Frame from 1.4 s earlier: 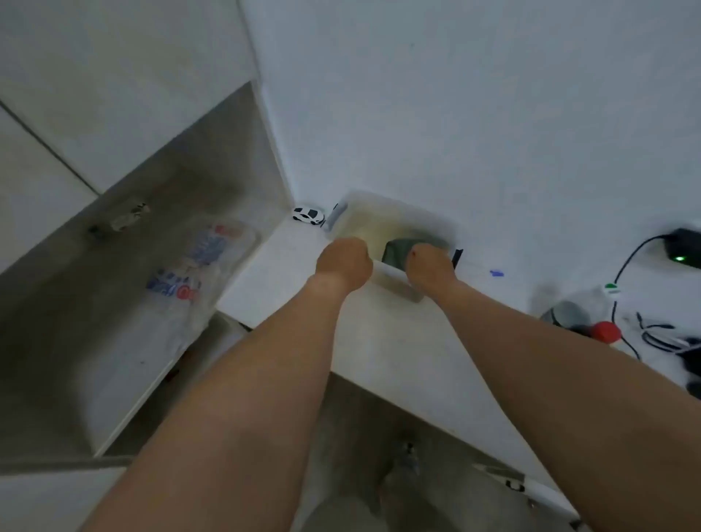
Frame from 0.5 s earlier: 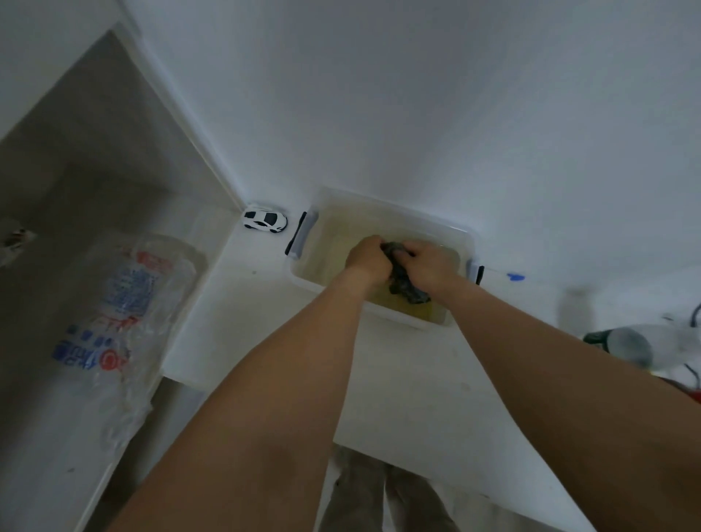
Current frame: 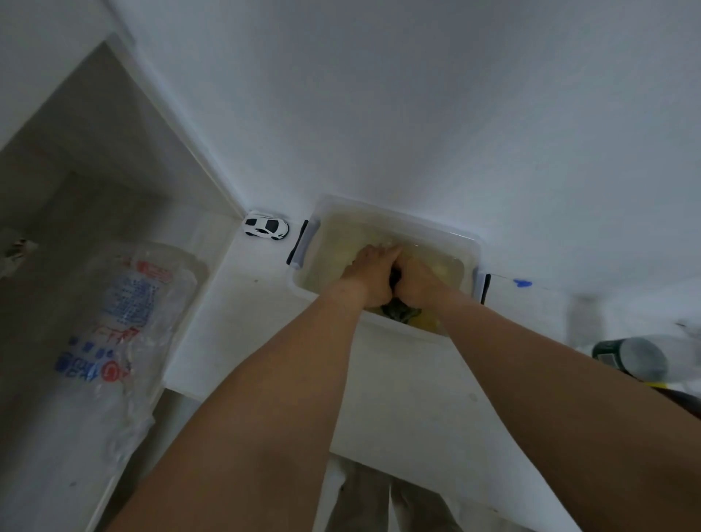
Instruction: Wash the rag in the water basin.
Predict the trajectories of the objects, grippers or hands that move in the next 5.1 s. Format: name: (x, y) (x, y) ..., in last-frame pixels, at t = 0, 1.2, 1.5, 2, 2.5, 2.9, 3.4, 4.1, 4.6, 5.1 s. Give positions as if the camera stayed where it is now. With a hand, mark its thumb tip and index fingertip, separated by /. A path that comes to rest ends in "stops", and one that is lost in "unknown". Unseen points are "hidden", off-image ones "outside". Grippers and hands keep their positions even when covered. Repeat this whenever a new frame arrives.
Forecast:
blue-green knitted rag: (396, 296) (382, 274) (388, 286) (393, 248) (395, 239) (387, 254) (391, 246) (386, 252) (398, 248) (388, 257)
left hand: (387, 290)/(397, 248) (371, 281)/(381, 242) (375, 277)/(380, 262) (375, 240)/(384, 232) (374, 272)/(385, 201) (384, 253)/(375, 250) (390, 266)/(376, 206) (379, 259)/(382, 271) (382, 265)/(405, 202) (392, 272)/(388, 275)
right hand: (392, 285)/(386, 269) (378, 300)/(373, 280) (394, 271)/(387, 279) (414, 229)/(385, 239) (394, 228)/(382, 234) (392, 241)/(390, 256) (396, 236)/(389, 244) (390, 224)/(393, 239) (395, 229)/(391, 242) (395, 232)/(395, 236)

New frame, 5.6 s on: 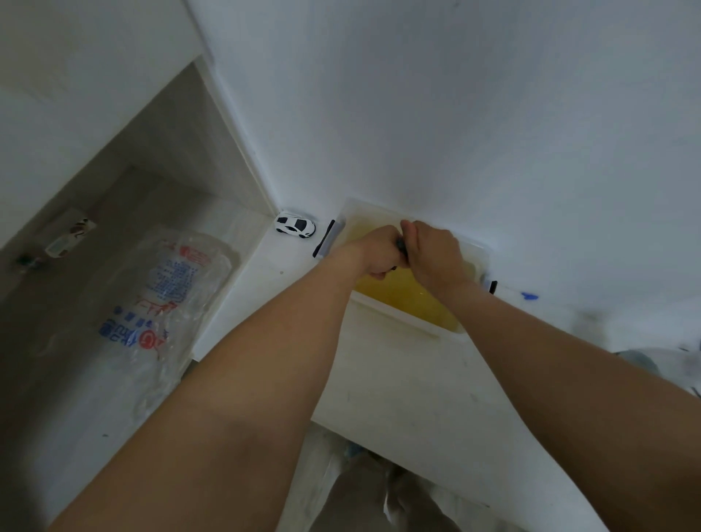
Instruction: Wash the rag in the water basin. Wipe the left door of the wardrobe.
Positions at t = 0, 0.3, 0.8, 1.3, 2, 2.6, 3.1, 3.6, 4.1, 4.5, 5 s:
blue-green knitted rag: (401, 248) (404, 225) (276, 278) outside hidden hidden hidden hidden hidden hidden hidden
left hand: (403, 264)/(403, 264) (402, 248)/(403, 247) (260, 264)/(270, 289) outside unknown
right hand: (404, 248)/(408, 242) (404, 222)/(414, 211) (244, 237)/(252, 240) outside unknown

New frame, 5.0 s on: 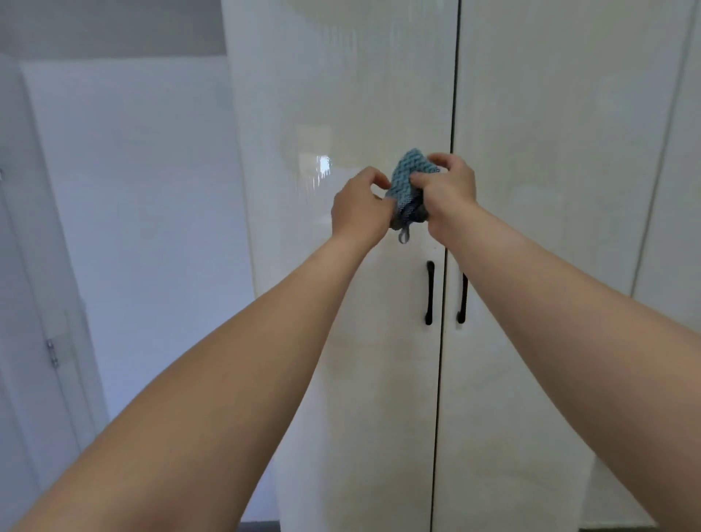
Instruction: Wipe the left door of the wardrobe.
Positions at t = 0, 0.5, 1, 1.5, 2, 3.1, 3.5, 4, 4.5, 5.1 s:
blue-green knitted rag: (409, 191) (401, 29) outside outside outside outside outside outside outside outside
left hand: (393, 198)/(389, 184) (404, 35)/(383, 4) outside (291, 1)/outside (286, 20)/outside (294, 11)/outside (290, 33)/outside (287, 58)/outside (287, 59)/outside (306, 64)/outside
right hand: (412, 177)/(422, 161) (420, 34)/(425, 5) outside outside outside outside outside outside outside outside

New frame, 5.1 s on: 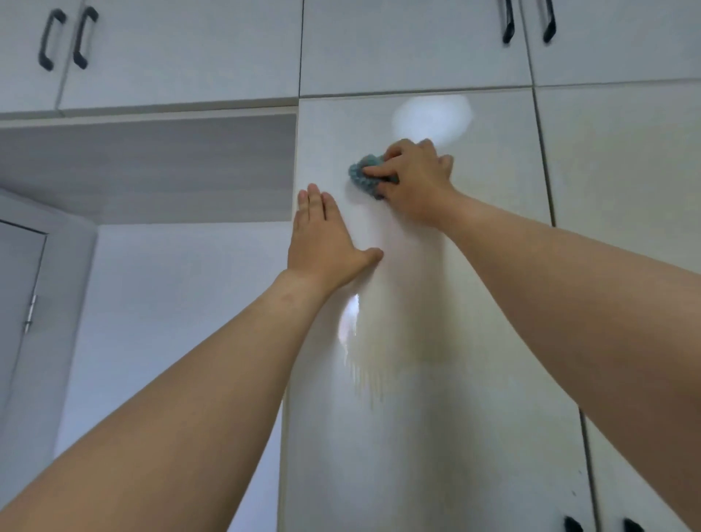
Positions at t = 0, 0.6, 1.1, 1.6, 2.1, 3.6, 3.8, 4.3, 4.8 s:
blue-green knitted rag: (370, 176) (437, 187) (284, 194) (301, 192) (415, 183) (304, 200) (295, 240) (499, 223) (406, 247)
left hand: (380, 247)/(318, 188) (374, 262)/(308, 203) (367, 288)/(306, 212) (359, 290)/(304, 217) (359, 291)/(304, 217) (356, 347)/(298, 260) (353, 351)/(298, 274) (371, 349)/(303, 282) (383, 347)/(303, 285)
right hand: (377, 181)/(363, 167) (439, 198)/(441, 190) (293, 202)/(287, 190) (315, 202)/(288, 186) (411, 187)/(413, 188) (320, 209)/(313, 195) (308, 248)/(305, 236) (506, 235)/(516, 224) (419, 271)/(405, 254)

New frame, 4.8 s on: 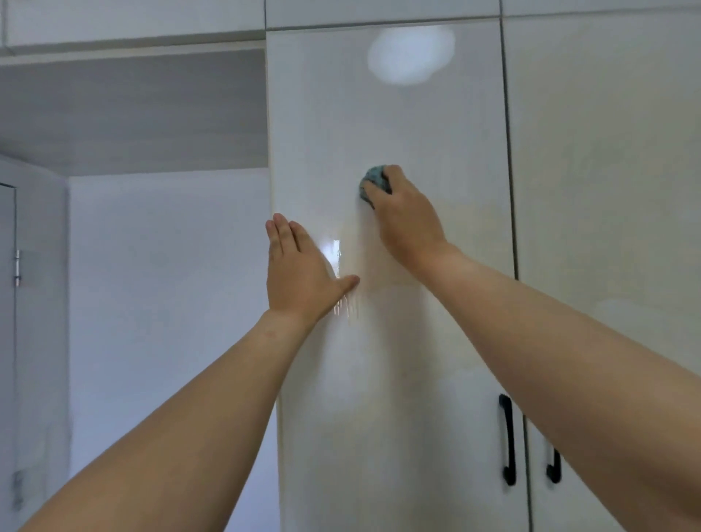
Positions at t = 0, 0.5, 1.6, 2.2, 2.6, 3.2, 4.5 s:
blue-green knitted rag: (376, 184) (422, 200) (293, 257) (453, 224) (471, 224) (386, 263) (365, 285)
left hand: (357, 274)/(284, 222) (355, 285)/(285, 232) (319, 325)/(286, 275) (341, 313)/(291, 266) (373, 315)/(299, 262) (327, 344)/(272, 286) (325, 363)/(266, 307)
right hand: (387, 206)/(375, 191) (410, 211)/(406, 189) (307, 268)/(294, 256) (444, 231)/(445, 227) (470, 231)/(471, 222) (388, 277)/(385, 266) (367, 298)/(371, 276)

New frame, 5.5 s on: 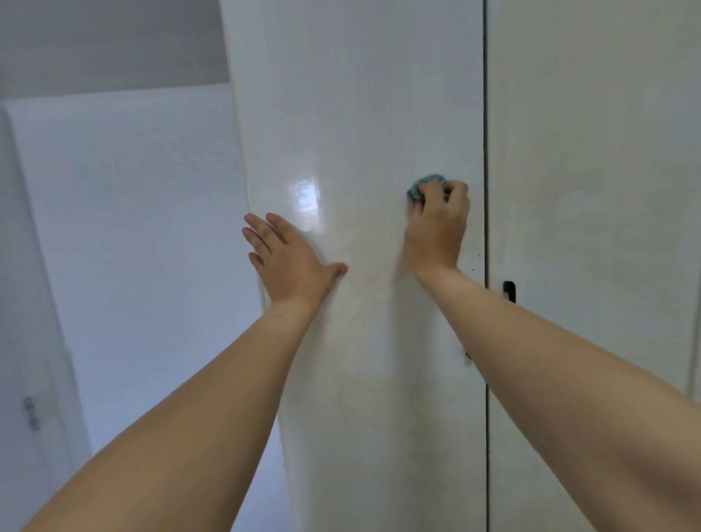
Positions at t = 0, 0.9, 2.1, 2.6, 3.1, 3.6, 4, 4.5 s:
blue-green knitted rag: (427, 191) (260, 241) (405, 248) (470, 256) (400, 269) (275, 242) (335, 292) (437, 249)
left hand: (346, 264)/(263, 217) (309, 298)/(255, 253) (347, 311)/(281, 264) (327, 322)/(267, 273) (306, 342)/(254, 292) (289, 359)/(256, 313) (304, 370)/(254, 323) (382, 338)/(322, 282)
right hand: (420, 203)/(420, 193) (270, 260)/(259, 246) (417, 259)/(412, 253) (464, 258)/(468, 257) (404, 283)/(405, 265) (287, 257)/(272, 241) (337, 298)/(337, 284) (443, 254)/(441, 240)

